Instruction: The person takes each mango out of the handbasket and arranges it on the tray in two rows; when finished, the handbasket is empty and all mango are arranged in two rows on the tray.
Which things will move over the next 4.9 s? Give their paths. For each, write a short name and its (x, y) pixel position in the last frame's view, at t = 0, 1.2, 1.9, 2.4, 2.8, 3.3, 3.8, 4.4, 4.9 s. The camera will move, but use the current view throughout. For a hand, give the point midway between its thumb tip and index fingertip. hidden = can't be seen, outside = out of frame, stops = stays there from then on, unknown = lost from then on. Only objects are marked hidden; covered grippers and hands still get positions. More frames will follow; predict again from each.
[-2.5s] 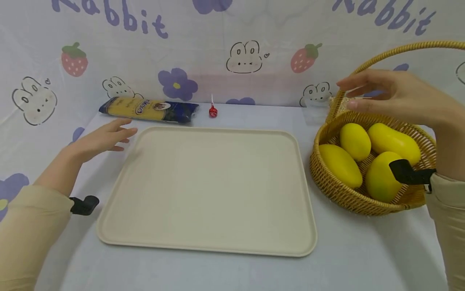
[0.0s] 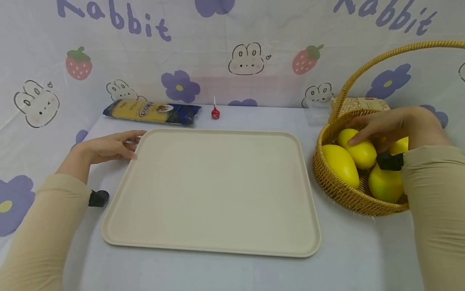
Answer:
yellow mango: (358, 149) (317, 118) (247, 111) (217, 128) (206, 133) (194, 141) (192, 146) (195, 144) (199, 144)
right hand: (341, 135) (305, 109) (244, 104) (215, 118) (207, 120) (196, 129) (196, 133) (204, 132) (212, 132)

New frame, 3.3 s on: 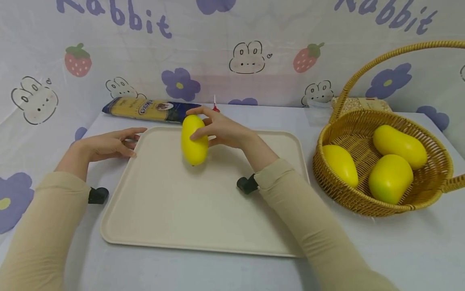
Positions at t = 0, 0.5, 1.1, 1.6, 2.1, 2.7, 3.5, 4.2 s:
right hand: (197, 128) (197, 131) (204, 131) (212, 131) (215, 131) (224, 119) (278, 95) (334, 92)

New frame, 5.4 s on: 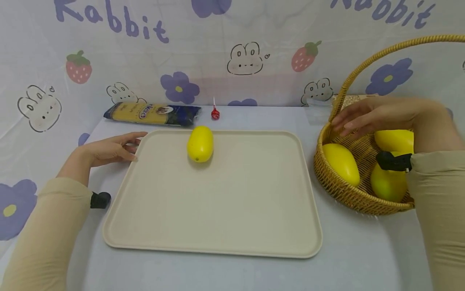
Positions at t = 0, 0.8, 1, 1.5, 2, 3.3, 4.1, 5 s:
yellow mango: (341, 164) (341, 164) (342, 164) (342, 164) (344, 164) (321, 121) (265, 118) (232, 132)
right hand: (334, 128) (329, 144) (330, 147) (327, 148) (329, 149) (315, 114) (262, 110) (231, 120)

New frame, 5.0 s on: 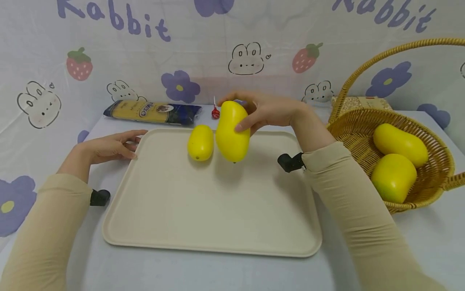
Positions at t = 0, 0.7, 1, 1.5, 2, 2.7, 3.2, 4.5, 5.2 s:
yellow mango: (233, 132) (231, 137) (233, 139) (235, 144) stops
right hand: (232, 120) (231, 124) (233, 127) (236, 131) (235, 131) (235, 130) (237, 129) (275, 91) (322, 89)

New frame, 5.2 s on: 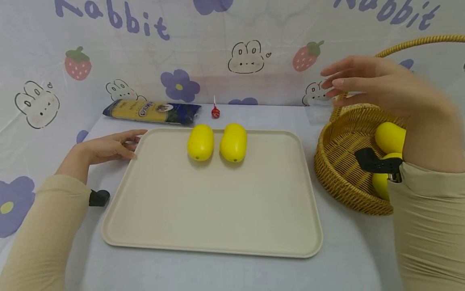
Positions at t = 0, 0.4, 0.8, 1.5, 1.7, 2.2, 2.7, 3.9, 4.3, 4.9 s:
yellow mango: (392, 137) (392, 137) (392, 137) (392, 137) (392, 137) (405, 141) (403, 143) (400, 144) (399, 144) (393, 138)
right hand: (323, 88) (348, 88) (362, 91) (370, 103) (370, 108) (372, 121) (374, 131) (370, 136) (369, 140) (362, 133)

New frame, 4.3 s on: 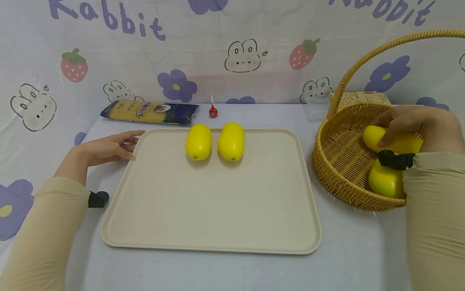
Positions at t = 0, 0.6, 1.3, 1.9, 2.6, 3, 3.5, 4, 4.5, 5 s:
yellow mango: (393, 141) (388, 135) (357, 103) (311, 104) (263, 129) (240, 142) (221, 161) (203, 176) (194, 187) (191, 193)
right hand: (366, 137) (359, 130) (339, 102) (300, 100) (253, 117) (233, 129) (214, 145) (199, 157) (190, 168) (189, 174)

